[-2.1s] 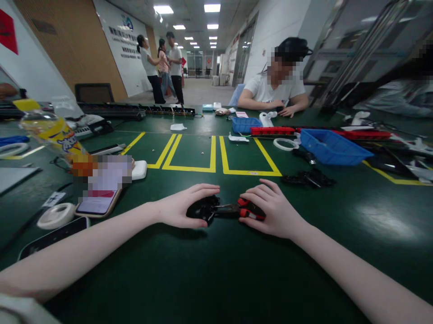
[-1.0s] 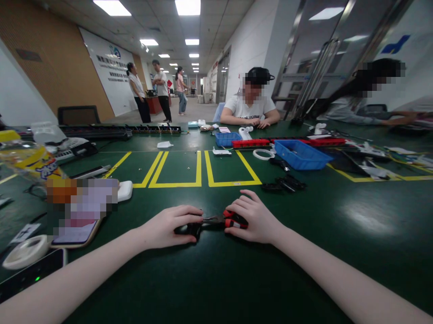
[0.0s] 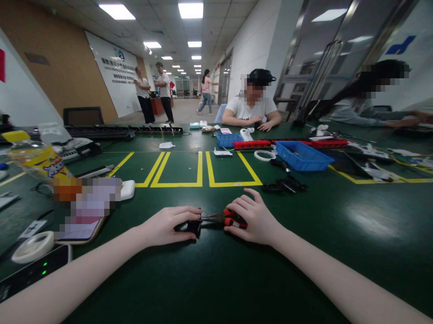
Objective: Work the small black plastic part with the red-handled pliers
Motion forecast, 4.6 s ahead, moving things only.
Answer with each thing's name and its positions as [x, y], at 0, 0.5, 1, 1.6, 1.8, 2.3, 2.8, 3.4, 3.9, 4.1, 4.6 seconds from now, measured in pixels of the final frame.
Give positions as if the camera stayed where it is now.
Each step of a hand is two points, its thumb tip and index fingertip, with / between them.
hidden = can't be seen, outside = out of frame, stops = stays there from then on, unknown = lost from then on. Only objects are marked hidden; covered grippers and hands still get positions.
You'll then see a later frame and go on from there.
left hand: [192, 235]/[202, 219] [191, 234]/[204, 218] [191, 234]/[204, 217] [191, 233]/[202, 215] [192, 232]/[202, 216] [191, 233]/[202, 216] [191, 233]/[202, 208] [192, 234]/[204, 210] stops

